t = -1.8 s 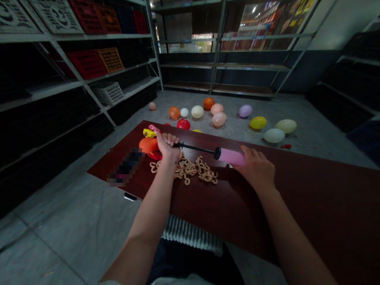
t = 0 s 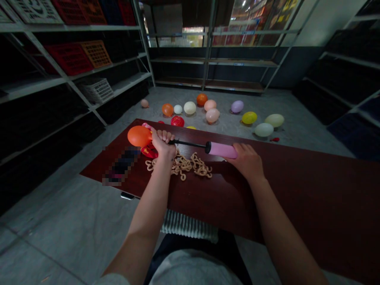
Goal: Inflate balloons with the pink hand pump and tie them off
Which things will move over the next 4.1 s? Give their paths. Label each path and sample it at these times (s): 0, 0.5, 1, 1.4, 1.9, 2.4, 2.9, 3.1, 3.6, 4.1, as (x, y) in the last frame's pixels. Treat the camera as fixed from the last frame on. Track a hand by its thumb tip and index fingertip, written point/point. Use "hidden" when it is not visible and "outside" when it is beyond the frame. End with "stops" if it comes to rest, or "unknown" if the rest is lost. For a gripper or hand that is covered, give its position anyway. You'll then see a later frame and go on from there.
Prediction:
orange balloon: (140, 136) (145, 135) (159, 133) (154, 131) (145, 132) (151, 134) (160, 132) (157, 132) (144, 140) (135, 135)
pink hand pump: (220, 150) (220, 154) (209, 156) (207, 153) (208, 152) (214, 155) (212, 157) (210, 155) (213, 152) (219, 154)
left hand: (153, 127)/(160, 139) (157, 127)/(164, 141) (171, 128)/(178, 144) (168, 127)/(175, 142) (158, 125)/(168, 140) (166, 128)/(173, 142) (174, 129)/(180, 144) (169, 127)/(176, 142) (152, 127)/(166, 140) (147, 127)/(156, 139)
right hand: (225, 155)/(232, 148) (225, 160)/(234, 155) (212, 163)/(222, 157) (209, 161)/(220, 153) (211, 160)/(221, 149) (217, 163)/(226, 154) (213, 164)/(221, 156) (211, 163)/(219, 153) (218, 159)/(226, 148) (224, 160)/(231, 153)

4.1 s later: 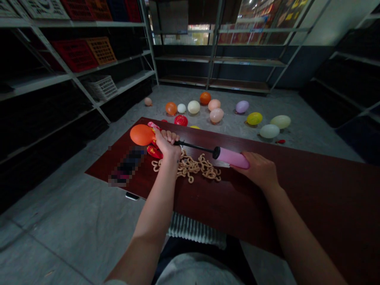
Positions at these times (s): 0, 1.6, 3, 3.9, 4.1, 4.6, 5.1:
orange balloon: (142, 135) hidden (227, 68) (154, 129) (153, 133) (135, 127) (156, 129)
pink hand pump: (229, 157) (217, 151) (234, 157) (212, 161) (210, 161) (216, 161) (221, 162)
right hand: (233, 163)/(241, 156) (213, 164)/(219, 158) (221, 163)/(224, 157) (212, 169)/(217, 160) (212, 169)/(218, 160) (219, 167)/(226, 158) (222, 169)/(229, 162)

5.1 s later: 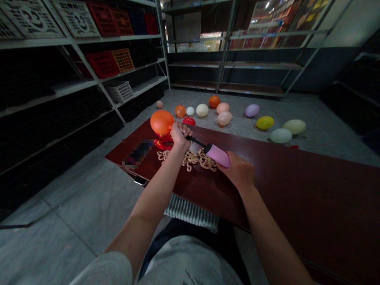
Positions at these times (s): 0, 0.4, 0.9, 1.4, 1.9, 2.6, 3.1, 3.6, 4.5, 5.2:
orange balloon: (162, 123) (174, 132) (154, 133) (128, 120) (147, 116) (170, 124) (148, 125) (133, 107) (168, 125) (120, 98)
pink hand pump: (217, 154) (218, 156) (211, 158) (211, 157) (218, 155) (218, 155) (212, 158) (210, 157) (213, 154) (208, 156)
left hand: (178, 120)/(178, 129) (193, 130)/(193, 140) (175, 131)/(174, 139) (152, 117)/(152, 128) (168, 115)/(169, 127) (192, 124)/(193, 136) (170, 124)/(171, 135) (156, 108)/(157, 121) (188, 125)/(187, 134) (148, 102)/(150, 119)
right hand: (219, 162)/(226, 156) (219, 163)/(227, 156) (213, 164)/(220, 156) (214, 163)/(221, 155) (220, 162)/(227, 155) (218, 161)/(225, 154) (214, 164)/(221, 156) (212, 164)/(220, 156) (215, 161)/(222, 155) (211, 164)/(217, 155)

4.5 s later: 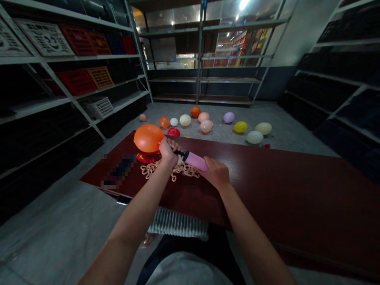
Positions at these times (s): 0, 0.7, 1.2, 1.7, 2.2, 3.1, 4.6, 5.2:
orange balloon: (148, 139) (95, 117) (139, 106) (152, 139) (125, 141) (154, 97) (97, 100) (170, 103)
pink hand pump: (195, 161) (190, 163) (203, 158) (202, 161) (194, 164) (208, 154) (197, 159) (213, 154)
left hand: (169, 137)/(168, 145) (126, 118)/(129, 134) (159, 109)/(168, 128) (174, 137)/(176, 146) (151, 138)/(151, 147) (179, 108)/(183, 126) (131, 106)/(141, 127) (197, 114)/(200, 134)
right hand: (198, 168)/(204, 161) (195, 171)/(200, 161) (201, 165)/(208, 158) (202, 167)/(208, 157) (197, 171)/(203, 164) (203, 161)/(209, 153) (197, 167)/(203, 158) (206, 160)/(213, 153)

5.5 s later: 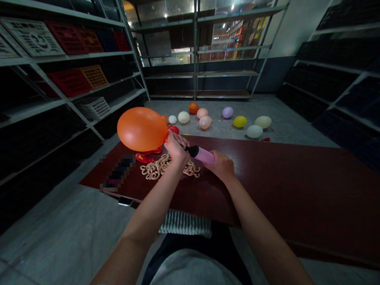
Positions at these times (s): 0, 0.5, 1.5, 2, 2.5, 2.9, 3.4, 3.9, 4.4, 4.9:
orange balloon: (142, 129) (92, 140) (182, 84) (142, 134) (92, 127) (69, 54) (173, 61) (142, 132) (94, 127) (88, 43)
pink hand pump: (203, 155) (196, 161) (215, 150) (199, 155) (198, 157) (204, 153) (215, 147) (200, 157) (197, 159) (205, 152)
left hand: (171, 129)/(177, 142) (131, 134)/(136, 146) (203, 101)/(203, 121) (167, 129)/(173, 143) (131, 122)/(141, 139) (128, 81)/(150, 117) (201, 93)/(203, 117) (170, 130)/(175, 143) (135, 125)/(140, 139) (144, 76)/(157, 108)

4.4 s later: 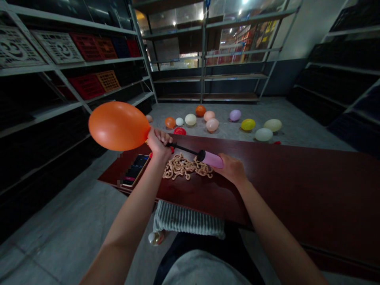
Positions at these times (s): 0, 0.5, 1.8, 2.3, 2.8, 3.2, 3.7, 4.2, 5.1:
orange balloon: (119, 126) (130, 53) (112, 123) (121, 65) (189, 91) (166, 124) (129, 127) (140, 82) (154, 135)
pink hand pump: (210, 159) (220, 152) (207, 158) (216, 151) (223, 150) (213, 154) (208, 159) (220, 150) (211, 157)
left hand: (153, 125)/(158, 139) (169, 80)/(179, 109) (147, 123)/(151, 136) (164, 84)/(172, 108) (211, 107)/(213, 125) (191, 129)/(192, 137) (159, 128)/(159, 137) (174, 96)/(176, 111) (181, 135)/(182, 143)
right hand: (212, 166)/(217, 159) (214, 162)/(219, 156) (209, 165)/(213, 159) (212, 161)/(217, 157) (216, 157)/(223, 155) (215, 162)/(221, 157) (211, 166)/(216, 159) (216, 159)/(222, 154) (212, 164)/(219, 159)

